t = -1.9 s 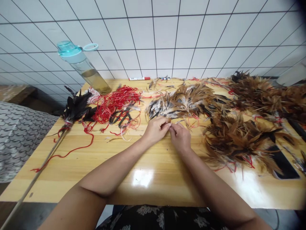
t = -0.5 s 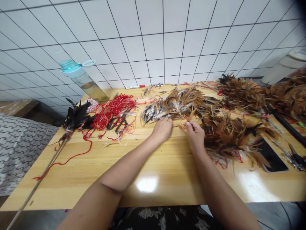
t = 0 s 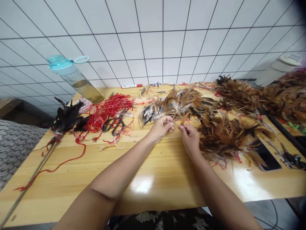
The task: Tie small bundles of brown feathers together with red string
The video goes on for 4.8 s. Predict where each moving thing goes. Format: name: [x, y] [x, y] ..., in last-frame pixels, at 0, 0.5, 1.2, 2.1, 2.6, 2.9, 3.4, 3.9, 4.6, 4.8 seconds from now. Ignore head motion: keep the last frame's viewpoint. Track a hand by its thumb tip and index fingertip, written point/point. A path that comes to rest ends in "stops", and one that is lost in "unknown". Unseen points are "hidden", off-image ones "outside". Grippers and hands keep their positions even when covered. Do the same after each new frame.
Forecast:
left hand: [175, 123]/[173, 122] [177, 126]/[172, 127] [177, 129]/[181, 128] [176, 125]/[176, 127] [175, 127]/[175, 127] [175, 128]/[175, 127] [174, 120]/[173, 122] [177, 125]/[178, 126] [177, 125]/[174, 127] [176, 122]/[171, 125]
right hand: [181, 126]/[179, 128] [177, 128]/[176, 131] [192, 122]/[188, 123] [182, 126]/[181, 129] [180, 127]/[178, 129] [178, 128]/[176, 130] [184, 124]/[182, 127] [178, 128]/[177, 131] [177, 129]/[174, 130] [179, 127]/[177, 126]

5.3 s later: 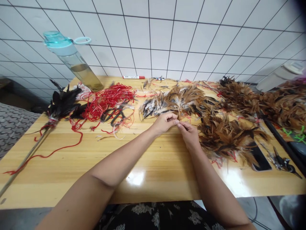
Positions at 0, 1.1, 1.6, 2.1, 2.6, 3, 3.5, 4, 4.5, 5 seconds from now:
small bunch of brown feathers: [180, 116] [176, 109] [174, 107] [174, 108] [170, 109] [170, 110] [168, 109] [165, 107] stops
left hand: [180, 121]/[176, 123] [159, 111]/[160, 110] [158, 108]/[159, 109] [170, 116]/[167, 118] [169, 118]/[170, 121] [169, 118]/[169, 122] [167, 117]/[166, 122] [168, 111]/[165, 114] [170, 113]/[168, 115] [170, 113]/[167, 115]
right hand: [178, 124]/[176, 124] [172, 119]/[172, 122] [172, 115]/[171, 118] [173, 116]/[171, 118] [172, 118]/[169, 119] [172, 119]/[169, 121] [169, 121]/[167, 121] [169, 119]/[166, 118] stops

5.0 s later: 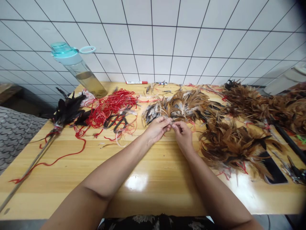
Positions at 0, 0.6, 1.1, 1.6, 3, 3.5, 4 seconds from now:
small bunch of brown feathers: [169, 112] [169, 113] [171, 115] [181, 108] [180, 109] [177, 111] [174, 112]
left hand: [173, 120]/[171, 122] [173, 121]/[169, 124] [176, 126]/[171, 127] [165, 120]/[167, 119] [165, 119]/[164, 121] [171, 118]/[165, 120] [173, 123]/[167, 123]
right hand: [173, 125]/[172, 126] [172, 125]/[170, 124] [172, 126]/[172, 130] [183, 119]/[182, 122] [181, 120]/[179, 123] unknown

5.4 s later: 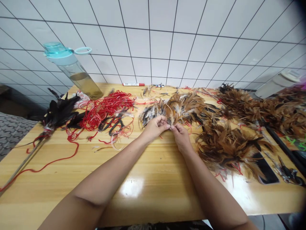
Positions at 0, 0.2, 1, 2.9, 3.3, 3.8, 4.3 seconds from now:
small bunch of brown feathers: [171, 116] [177, 111] stops
left hand: [171, 126]/[167, 123] [170, 123]/[167, 123] [171, 127]/[171, 128] [165, 129]/[167, 125] [164, 127]/[164, 127] [163, 120]/[160, 122] [166, 119]/[160, 121]

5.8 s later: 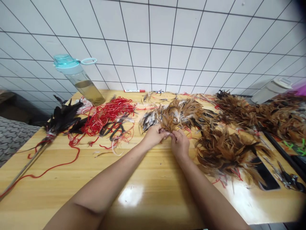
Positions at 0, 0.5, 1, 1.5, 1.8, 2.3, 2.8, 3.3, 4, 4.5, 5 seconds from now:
small bunch of brown feathers: [169, 121] [173, 121] [172, 117] [170, 120] [170, 121] [169, 123] [167, 122] [163, 119] [165, 119] [166, 120] [179, 114]
left hand: [170, 133]/[167, 133] [170, 130]/[172, 130] [169, 131]/[171, 130] [172, 133]/[168, 133] [169, 132]/[166, 133] [171, 133]/[166, 133] [172, 134]/[169, 133] [167, 127]/[166, 127] [168, 129]/[167, 129] [170, 134]/[167, 133] [163, 126]/[164, 124]
right hand: [171, 132]/[169, 137] [171, 132]/[172, 135] [170, 133]/[171, 135] [167, 134]/[169, 141] [167, 134]/[169, 140] [166, 134]/[167, 138] [167, 134]/[168, 140] [167, 135]/[167, 136] [167, 133]/[167, 135] [165, 135]/[166, 138] [177, 127]/[177, 131]

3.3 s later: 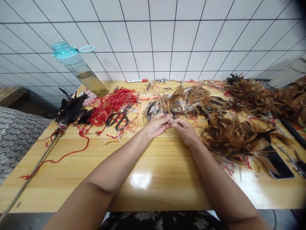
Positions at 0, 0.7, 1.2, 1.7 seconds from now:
small bunch of brown feathers: [167, 107] [169, 108] [171, 109] [184, 102]
left hand: [172, 116]/[171, 117] [173, 118]/[172, 118] [175, 123]/[172, 123] [167, 115]/[168, 113]
right hand: [172, 124]/[172, 125] [172, 122]/[172, 125] [170, 125]/[171, 127] [182, 116]/[183, 120]

